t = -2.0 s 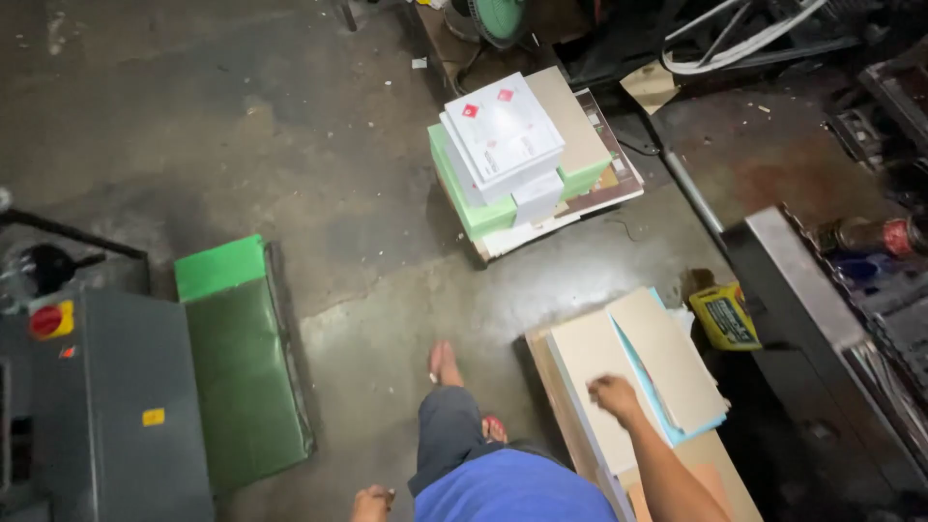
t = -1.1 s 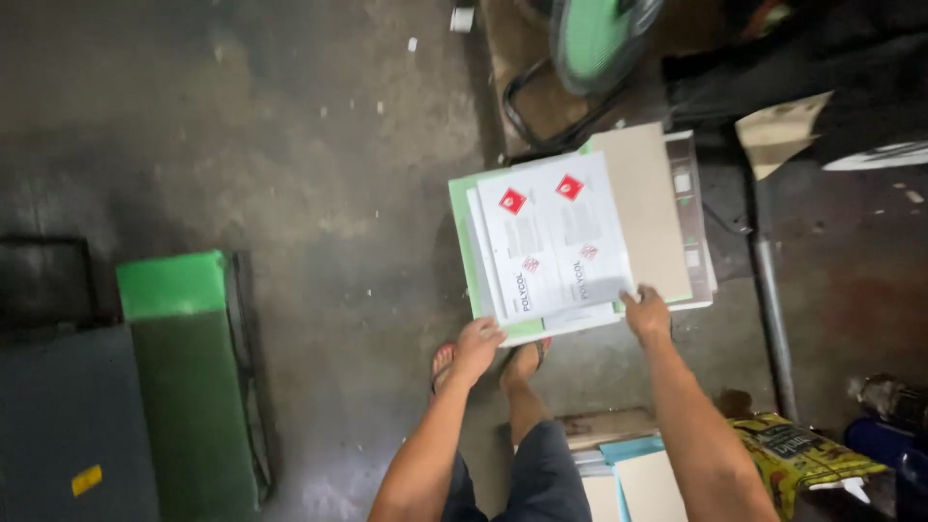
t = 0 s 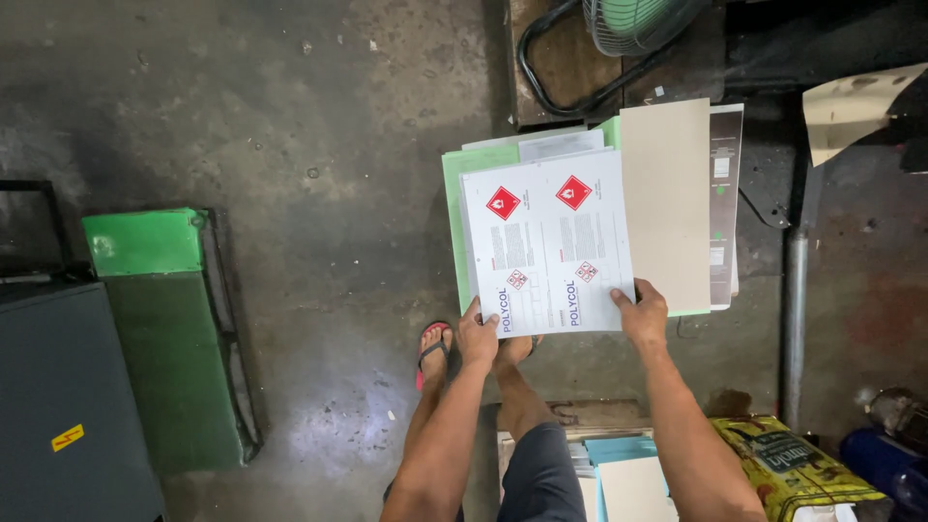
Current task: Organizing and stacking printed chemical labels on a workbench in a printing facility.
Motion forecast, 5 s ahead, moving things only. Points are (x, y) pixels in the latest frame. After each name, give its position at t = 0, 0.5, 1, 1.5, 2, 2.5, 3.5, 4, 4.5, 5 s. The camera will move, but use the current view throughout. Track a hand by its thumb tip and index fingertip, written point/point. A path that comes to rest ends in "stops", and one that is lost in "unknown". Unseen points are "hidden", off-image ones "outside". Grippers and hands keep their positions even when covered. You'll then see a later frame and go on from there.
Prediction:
stack of white Polycol label sheets: (550, 244) (542, 244) (543, 250) (543, 252) (542, 254) (545, 254) (547, 329) outside outside outside
left hand: (496, 317)/(480, 294) (496, 318)/(483, 302) (496, 320)/(485, 306) (486, 321)/(477, 304) (484, 320)/(476, 304) (484, 318)/(476, 306) (455, 361)/(472, 350) outside outside outside
right hand: (613, 292)/(625, 282) (608, 287)/(623, 278) (607, 290)/(628, 290) (602, 303)/(606, 293) (601, 307)/(622, 298) (597, 309)/(620, 298) (593, 403)/(602, 358) unknown

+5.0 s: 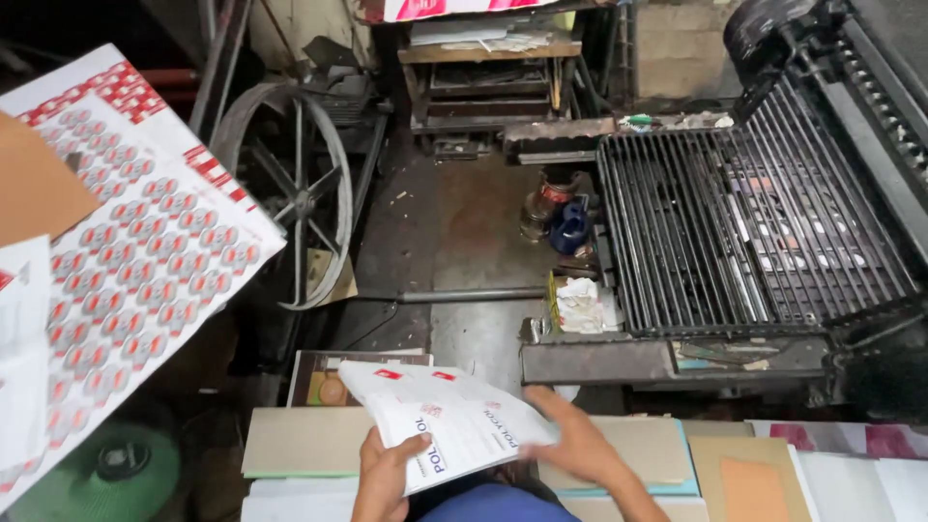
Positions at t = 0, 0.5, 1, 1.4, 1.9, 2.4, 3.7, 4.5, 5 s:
stack of white Polycol label sheets: (447, 421) (429, 304) (385, 181) (422, 104) outside outside outside outside outside
left hand: (426, 443)/(415, 419) (408, 321)/(405, 309) (372, 196)/(369, 193) (401, 115)/(407, 124) outside/(417, 9) outside outside/(434, 3) outside outside
right hand: (525, 449)/(536, 393) (466, 308)/(449, 276) (417, 188)/(399, 162) (445, 83)/(428, 72) outside outside outside outside outside

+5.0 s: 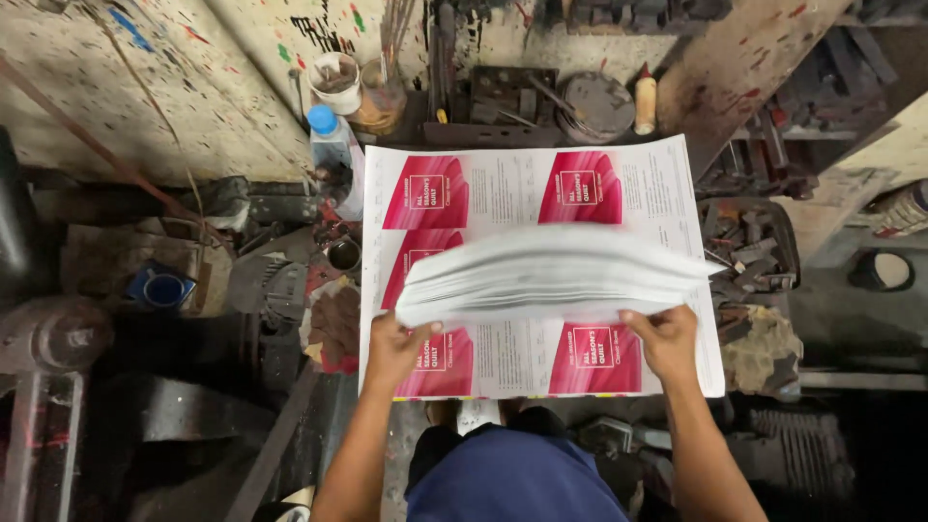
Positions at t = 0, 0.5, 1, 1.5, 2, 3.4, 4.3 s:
stack of white Polycol label sheets: (551, 283) (558, 294) (563, 313) (566, 299) (545, 278) (512, 335) (499, 346)
left hand: (437, 323)/(431, 306) (467, 313)/(461, 288) (471, 324)/(455, 285) (473, 306)/(462, 283) (472, 326)/(459, 300) (456, 356)/(438, 330) (456, 356)/(453, 319)
right hand: (625, 313)/(634, 297) (628, 310)/(639, 277) (623, 318)/(643, 278) (631, 312)/(646, 281) (603, 267)/(612, 253) (582, 289)/(580, 236) (501, 281)/(527, 237)

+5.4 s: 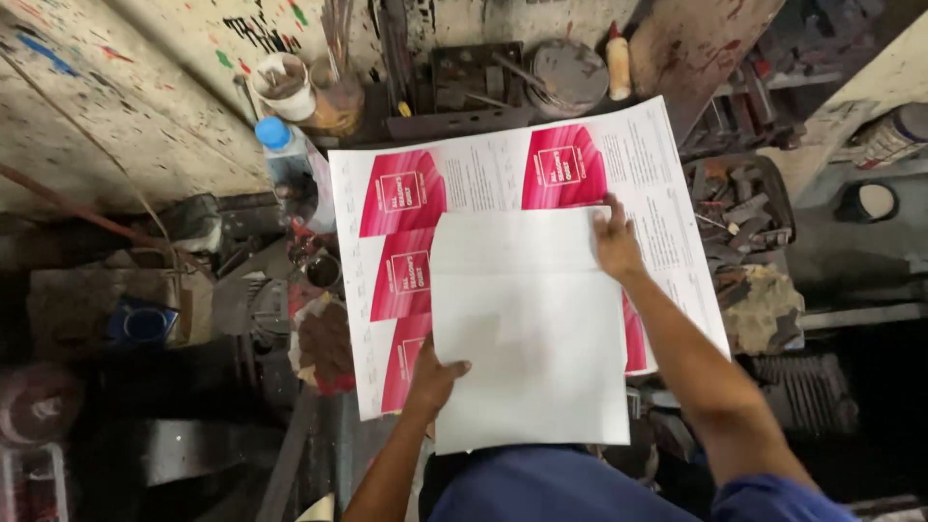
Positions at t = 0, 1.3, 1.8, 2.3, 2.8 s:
stack of white Polycol label sheets: (528, 331) (526, 320) (561, 331) (559, 319) (535, 315)
left hand: (467, 364)/(452, 327) (449, 275)/(454, 274) (587, 293)/(558, 235) (574, 296)/(542, 236) (500, 247)/(467, 215)
right hand: (538, 265)/(548, 231) (593, 278)/(627, 269) stops

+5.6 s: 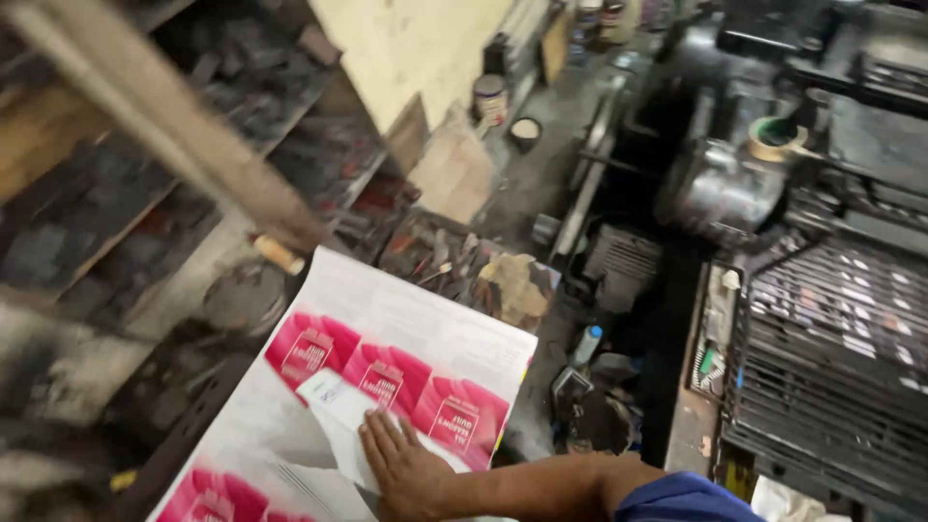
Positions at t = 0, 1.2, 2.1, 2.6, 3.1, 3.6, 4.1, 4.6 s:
stack of white Polycol label sheets: (362, 457) (394, 477) (378, 466) (384, 453) (391, 459) (386, 447) (380, 458) (396, 496)
right hand: (384, 492)/(369, 427) (420, 394)/(429, 380) (403, 383)/(405, 375) (436, 389)/(423, 359) (436, 401)/(421, 374) (437, 402)/(429, 387) (396, 402)/(384, 375) (400, 418)/(344, 408)

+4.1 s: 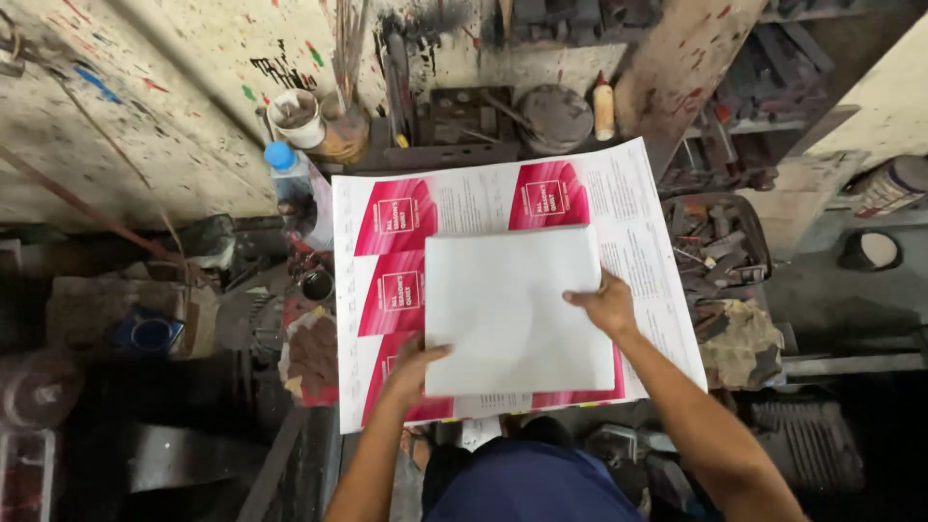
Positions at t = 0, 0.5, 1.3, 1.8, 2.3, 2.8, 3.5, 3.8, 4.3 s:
stack of white Polycol label sheets: (516, 312) (502, 343) (522, 347) (527, 318) (543, 309) (529, 310) (541, 351) (520, 328) (525, 322)
left hand: (451, 349)/(446, 333) (446, 362)/(448, 345) (461, 347)/(452, 335) (439, 353)/(425, 325) (456, 336)/(442, 308) (456, 345)/(444, 323) (469, 368)/(453, 342) (443, 358)/(389, 330) (473, 366)/(474, 350)
right hand: (567, 297)/(578, 272) (560, 308)/(546, 258) (572, 323)/(586, 324) (604, 331)/(615, 304) (612, 319)/(619, 293) (599, 331)/(609, 298) (517, 372)/(523, 342) (568, 335)/(574, 295) (576, 294)/(580, 280)

